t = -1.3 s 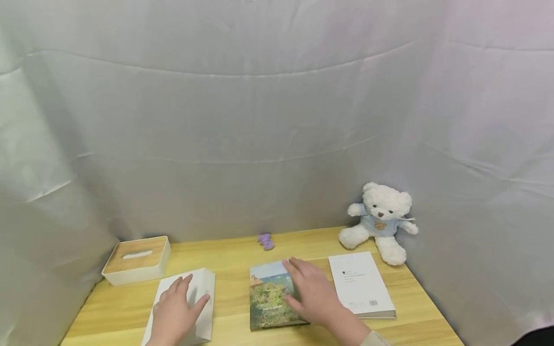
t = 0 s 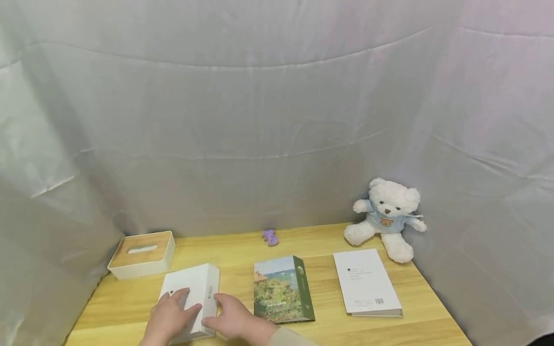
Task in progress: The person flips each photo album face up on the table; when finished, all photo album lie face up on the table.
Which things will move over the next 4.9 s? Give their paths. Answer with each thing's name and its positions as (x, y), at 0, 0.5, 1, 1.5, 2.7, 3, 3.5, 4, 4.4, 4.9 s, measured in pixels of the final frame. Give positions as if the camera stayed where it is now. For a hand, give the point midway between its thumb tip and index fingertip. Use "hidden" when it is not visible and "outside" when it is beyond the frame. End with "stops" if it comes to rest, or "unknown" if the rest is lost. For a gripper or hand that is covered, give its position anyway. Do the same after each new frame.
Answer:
white photo album: (185, 303) (186, 304) (186, 303) (187, 303) (190, 300) (194, 302) (202, 299) (206, 296) (209, 294) (203, 293)
right hand: (210, 308) (203, 320) (204, 319) (205, 318) (208, 308) (212, 308) (219, 304) (224, 292) (225, 290) (210, 297)

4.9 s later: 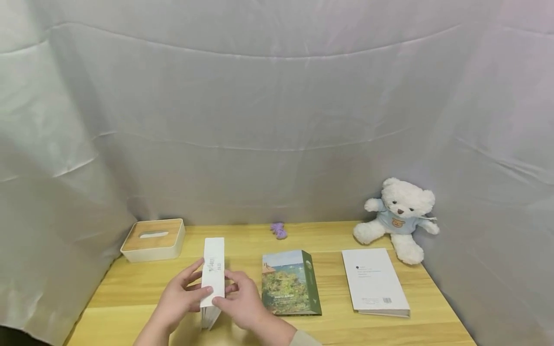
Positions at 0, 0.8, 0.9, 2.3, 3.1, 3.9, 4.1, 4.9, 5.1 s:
white photo album: (212, 282) (203, 280) (203, 280) (200, 284) (200, 287) (199, 290) (199, 290) (192, 291) (192, 291)
left hand: (210, 274) (208, 271) (208, 271) (190, 276) (184, 282) (177, 287) (177, 288) (210, 272) (240, 277)
right hand: (220, 286) (213, 293) (213, 294) (213, 301) (210, 310) (208, 318) (208, 318) (258, 281) (285, 275)

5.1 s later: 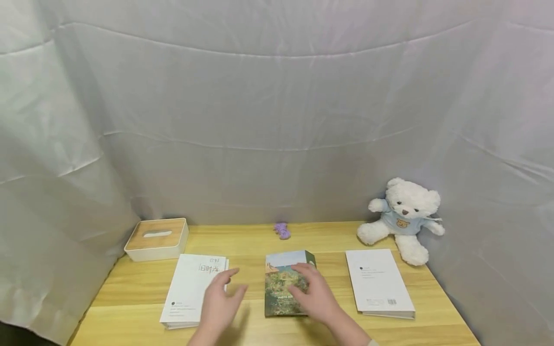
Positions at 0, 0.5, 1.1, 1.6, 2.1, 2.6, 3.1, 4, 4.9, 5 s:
green photo album with landscape painting cover: (293, 284) (294, 284) (293, 283) (295, 283) (296, 280) (300, 278) stops
left hand: (244, 277) (281, 293) (285, 299) (288, 300) (295, 297) (300, 293) (301, 286) (306, 278) stops
right hand: (289, 275) (315, 283) (315, 290) (316, 292) (320, 287) (321, 280) (321, 277) (321, 274) (314, 275) (313, 276)

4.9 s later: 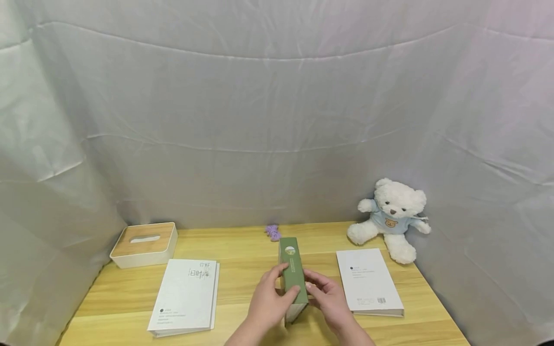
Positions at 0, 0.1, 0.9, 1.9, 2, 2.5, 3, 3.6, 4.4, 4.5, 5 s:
green photo album with landscape painting cover: (293, 278) (292, 277) (289, 278) (284, 279) (282, 280) (282, 281) (282, 285) stops
left hand: (295, 275) (296, 275) (296, 278) (288, 281) (289, 281) (283, 283) (280, 289) (280, 294) (271, 294) stops
right hand: (305, 276) (304, 277) (300, 284) (298, 291) (298, 291) (296, 295) (294, 297) stops

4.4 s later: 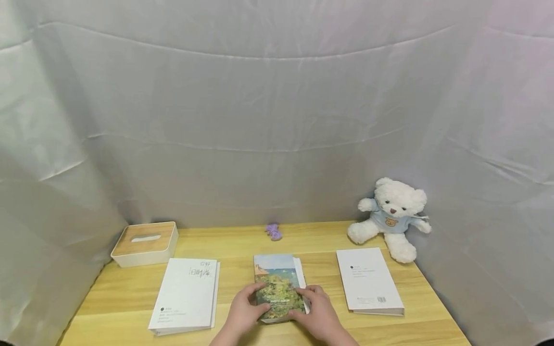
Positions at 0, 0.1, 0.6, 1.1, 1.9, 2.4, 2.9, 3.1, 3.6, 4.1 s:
left hand: (271, 293) (270, 293) (268, 292) (269, 292) (314, 298) (339, 301) (356, 304) (362, 306) (368, 314) (373, 315)
right hand: (292, 300) (292, 300) (293, 300) (297, 300) (342, 291) (391, 287) stops

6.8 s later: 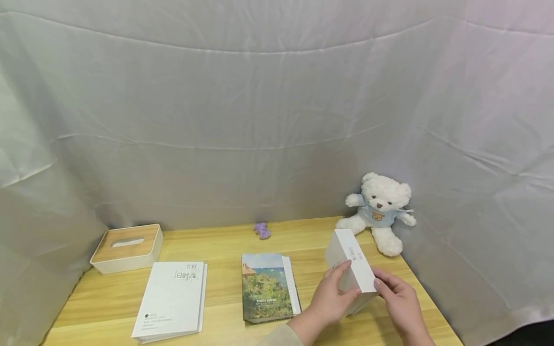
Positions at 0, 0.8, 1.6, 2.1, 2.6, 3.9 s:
left hand: (357, 274) (359, 276) (355, 276) (355, 278) (353, 281) (349, 285)
right hand: (375, 273) (375, 275) (371, 278) (371, 289) (370, 287) (365, 292)

